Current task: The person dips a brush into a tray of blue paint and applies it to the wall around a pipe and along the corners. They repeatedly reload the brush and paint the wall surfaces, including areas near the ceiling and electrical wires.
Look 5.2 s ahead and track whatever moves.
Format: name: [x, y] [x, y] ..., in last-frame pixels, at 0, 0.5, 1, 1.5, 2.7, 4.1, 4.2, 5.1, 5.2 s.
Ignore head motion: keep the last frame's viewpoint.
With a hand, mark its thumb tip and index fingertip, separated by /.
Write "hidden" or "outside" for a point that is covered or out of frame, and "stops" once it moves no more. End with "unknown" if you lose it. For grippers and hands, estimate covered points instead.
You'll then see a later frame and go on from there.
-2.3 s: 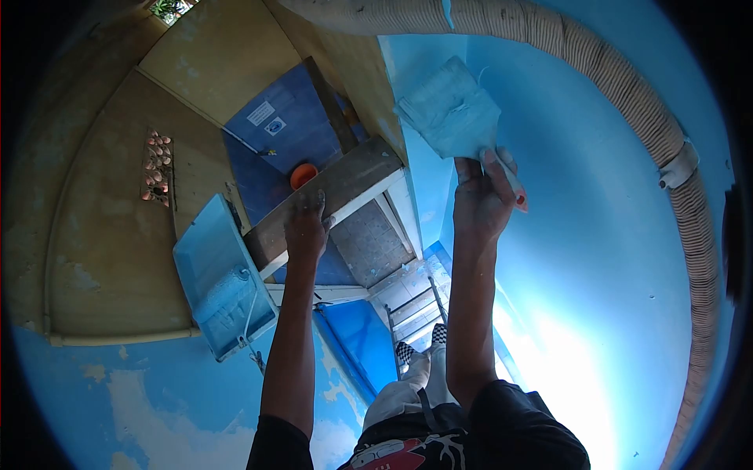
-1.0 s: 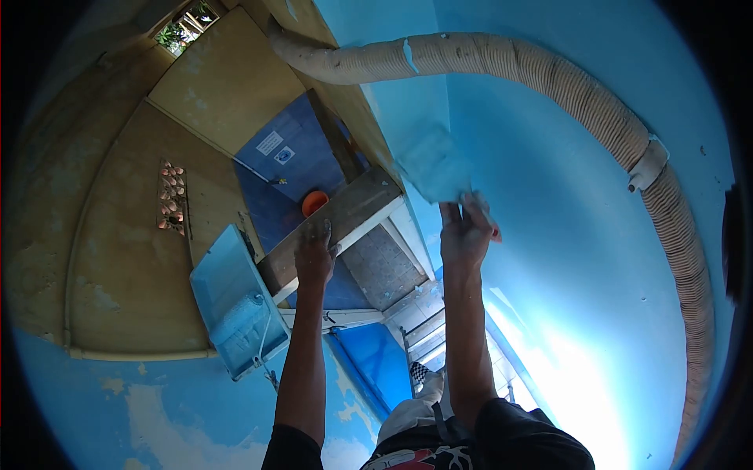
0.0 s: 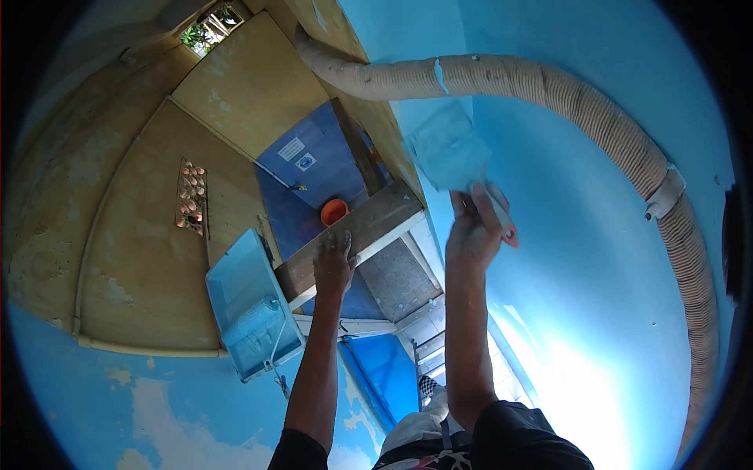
wide paintbrush with red-tipped handle: [464, 168] [413, 162] [399, 165] [418, 177] [448, 164] [461, 223] [466, 241] [480, 189] [474, 149]
right hand: [481, 190]/[488, 181] [398, 188]/[397, 177] [384, 200]/[385, 188] [393, 216]/[394, 208] [443, 199]/[445, 193] [458, 248]/[457, 243] [459, 255]/[460, 252] [495, 207]/[496, 199] [494, 170]/[495, 159]

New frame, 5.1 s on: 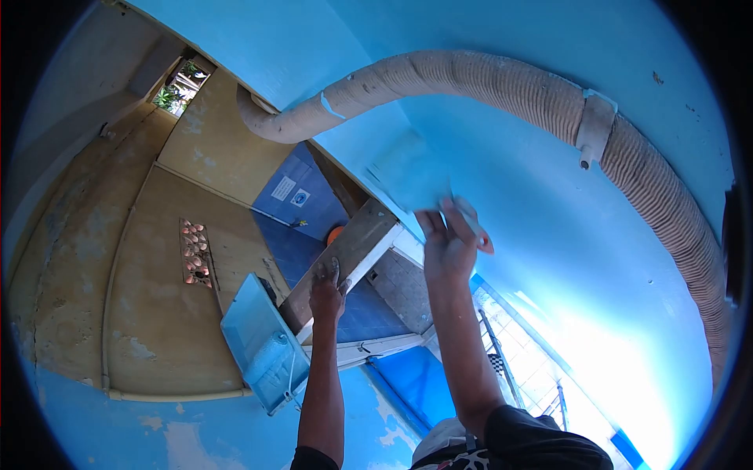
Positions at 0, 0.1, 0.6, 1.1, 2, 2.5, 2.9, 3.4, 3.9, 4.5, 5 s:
wide paintbrush with red-tipped handle: [431, 190] [404, 156] [456, 254] [421, 184] [428, 197] [475, 325] [456, 333] [225, 340] [242, 319] [235, 308] [403, 337]
left hand: [349, 281]/[334, 259] [349, 281]/[334, 259] [348, 282]/[335, 260] [348, 282]/[334, 259] [348, 281]/[334, 258] [355, 284]/[333, 261] [399, 353]/[383, 339] [403, 421]/[399, 413] [399, 455]/[396, 450] [401, 453]/[400, 449] [415, 431]/[411, 423]
right hand: [448, 204]/[451, 195] [427, 170]/[431, 158] [462, 256]/[467, 254] [434, 197]/[445, 189] [446, 215]/[453, 206] [482, 328]/[493, 317] [466, 332]/[466, 322] [234, 340]/[225, 333] [245, 321]/[239, 318] [232, 309]/[234, 297] [416, 337]/[415, 330]

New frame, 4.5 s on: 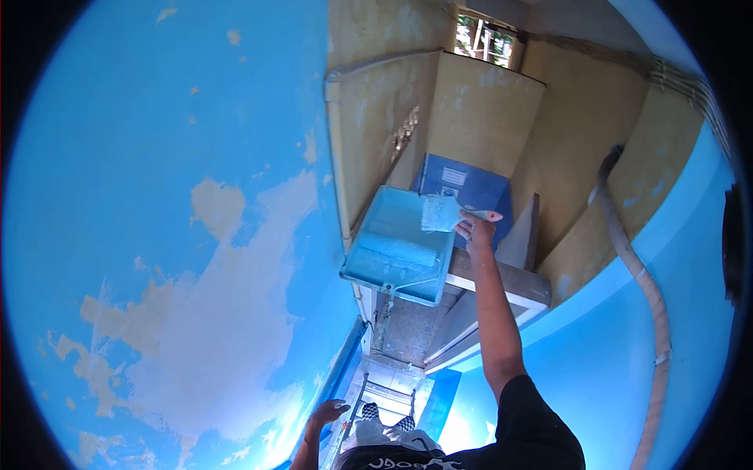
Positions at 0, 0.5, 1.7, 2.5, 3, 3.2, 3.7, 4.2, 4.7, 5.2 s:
wide paintbrush with red-tipped handle: [456, 214] [492, 352] [510, 358] [508, 362] [570, 331] [520, 352] [571, 332] [518, 355] [552, 335] [575, 330]
left hand: [350, 407]/[345, 403] [398, 406]/[393, 399] [506, 295]/[505, 273] [505, 296]/[505, 273] unknown
right hand: [460, 213]/[464, 209] [500, 360]/[499, 357] [511, 360]/[511, 364] [510, 364]/[511, 367] [569, 340]/[572, 338] [521, 357]/[522, 360] [569, 341]/[571, 342] [520, 358]/[521, 361] [552, 344]/[554, 343] [577, 337]/[580, 336]

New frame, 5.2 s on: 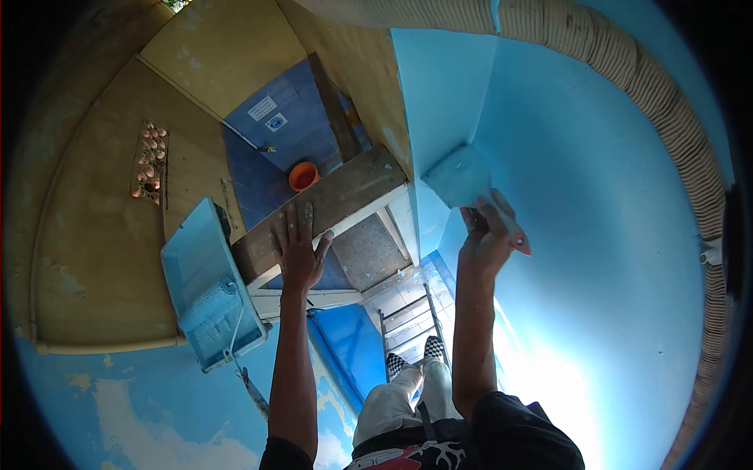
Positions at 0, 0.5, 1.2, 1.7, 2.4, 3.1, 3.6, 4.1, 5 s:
wide paintbrush with red-tipped handle: [474, 193] [453, 239] [458, 217] [492, 113] [461, 173] [451, 225] [482, 185] [471, 228] [454, 233]
right hand: [484, 206]/[492, 192] [460, 236]/[466, 230] [471, 225]/[476, 216] [509, 141]/[515, 123] [479, 194]/[486, 179] [458, 233]/[463, 226] [490, 204]/[499, 195] [472, 232]/[477, 229] [454, 235]/[456, 232]

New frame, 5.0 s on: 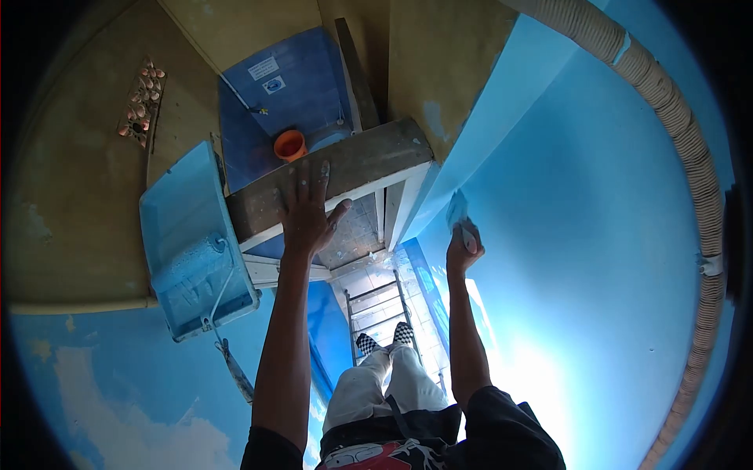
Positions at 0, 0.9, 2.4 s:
wide paintbrush with red-tipped handle: [461, 220] [435, 276] [428, 303]
right hand: [460, 222]/[463, 219] [436, 278]/[437, 276] [434, 304]/[434, 301]

